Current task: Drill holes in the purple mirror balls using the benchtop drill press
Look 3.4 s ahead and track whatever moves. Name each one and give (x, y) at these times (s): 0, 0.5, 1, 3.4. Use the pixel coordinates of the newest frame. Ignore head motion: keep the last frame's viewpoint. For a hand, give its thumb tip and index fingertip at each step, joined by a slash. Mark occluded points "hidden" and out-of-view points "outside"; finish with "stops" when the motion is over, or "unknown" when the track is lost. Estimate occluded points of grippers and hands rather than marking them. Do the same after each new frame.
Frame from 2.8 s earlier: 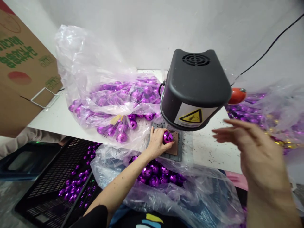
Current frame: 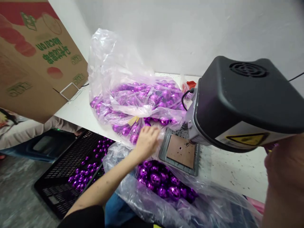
purple mirror ball: hidden (161, 135) (172, 143) (183, 149)
drill press lever with red knob: hidden outside outside (244, 189)
left hand: (161, 140)/(163, 133) (162, 136)/(164, 126) (177, 146)/(174, 138) (191, 154)/(186, 146)

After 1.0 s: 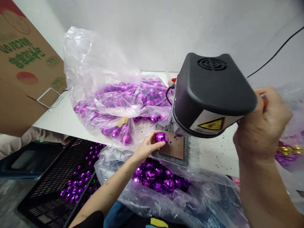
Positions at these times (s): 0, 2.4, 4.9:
purple mirror ball: (161, 139) (172, 142) hidden
purple mirror ball: (126, 139) (126, 139) (138, 134)
drill press lever with red knob: (263, 102) (223, 170) hidden
left hand: (165, 141)/(163, 133) (179, 146)/(175, 139) (130, 139)/(140, 132)
right hand: (246, 90)/(236, 101) (203, 158)/(204, 150) unknown

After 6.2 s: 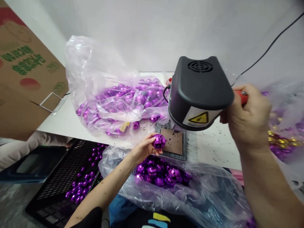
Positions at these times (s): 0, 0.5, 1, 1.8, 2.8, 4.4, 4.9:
purple mirror ball: (159, 142) (165, 139) (170, 138) (168, 136) (173, 138) (166, 155) hidden
purple mirror ball: (136, 125) (136, 125) (136, 125) (136, 125) (136, 125) (136, 125) (145, 131)
drill press lever with red knob: (241, 98) (240, 98) (241, 97) (241, 97) (237, 141) hidden (245, 99)
left hand: (156, 138)/(161, 136) (170, 142)/(165, 133) (175, 140)/(171, 132) (171, 138)/(168, 131) (178, 143)/(177, 135) (172, 160)/(172, 146) (136, 125)/(139, 118)
right hand: (226, 88)/(223, 98) (226, 88)/(222, 97) (228, 88)/(222, 98) (229, 89)/(224, 98) (217, 132)/(222, 128) unknown

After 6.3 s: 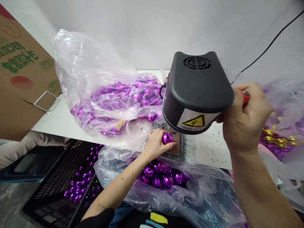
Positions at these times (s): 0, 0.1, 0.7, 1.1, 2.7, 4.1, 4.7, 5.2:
purple mirror ball: (167, 139) (167, 138) (169, 139) (169, 139) (163, 155) hidden hidden hidden
purple mirror ball: (152, 117) (152, 117) (152, 117) (152, 117) (152, 117) (154, 135) (145, 140) hidden
drill press lever with red knob: (243, 98) (243, 98) (244, 107) hidden (246, 102) (244, 98) stops
left hand: (173, 142)/(168, 135) (174, 142)/(167, 132) (172, 142)/(169, 133) (172, 142)/(170, 134) (167, 159)/(168, 146) (160, 138)/(157, 128) (146, 140)/(147, 133) (80, 146)/(76, 142)
right hand: (232, 87)/(224, 97) (233, 87)/(224, 97) (225, 101)/(222, 103) unknown

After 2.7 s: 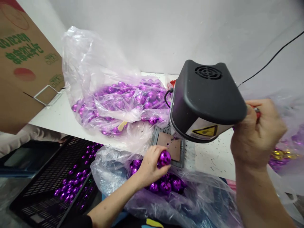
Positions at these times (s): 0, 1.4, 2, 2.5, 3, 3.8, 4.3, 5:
purple mirror ball: (153, 120) (156, 138) (147, 143) hidden hidden hidden hidden hidden
purple mirror ball: hidden hidden hidden hidden hidden (141, 133) (158, 141) (166, 142)
left hand: (167, 164)/(169, 151) (162, 141)/(159, 131) (148, 142)/(148, 135) (80, 144)/(76, 139) (142, 120)/(146, 114) (138, 131)/(143, 127) (161, 143)/(159, 133) (172, 147)/(169, 136)

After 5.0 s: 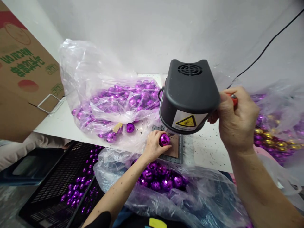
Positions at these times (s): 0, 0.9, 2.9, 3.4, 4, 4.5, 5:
purple mirror ball: (130, 128) (130, 128) (130, 128) (130, 128) (134, 128) (154, 138) (166, 141)
drill press lever with red knob: (233, 101) (234, 100) (232, 128) (233, 116) (235, 101) stops
left hand: (170, 145)/(167, 134) (173, 143)/(170, 135) (173, 144)/(171, 134) (170, 185)/(170, 162) (136, 133)/(135, 123) (155, 138)/(155, 131) (169, 145)/(167, 134)
right hand: (219, 92)/(215, 100) (222, 93)/(213, 99) (216, 127)/(216, 122) (220, 93)/(214, 102) (217, 92)/(213, 94) (217, 92)/(213, 97) (217, 92)/(213, 98)

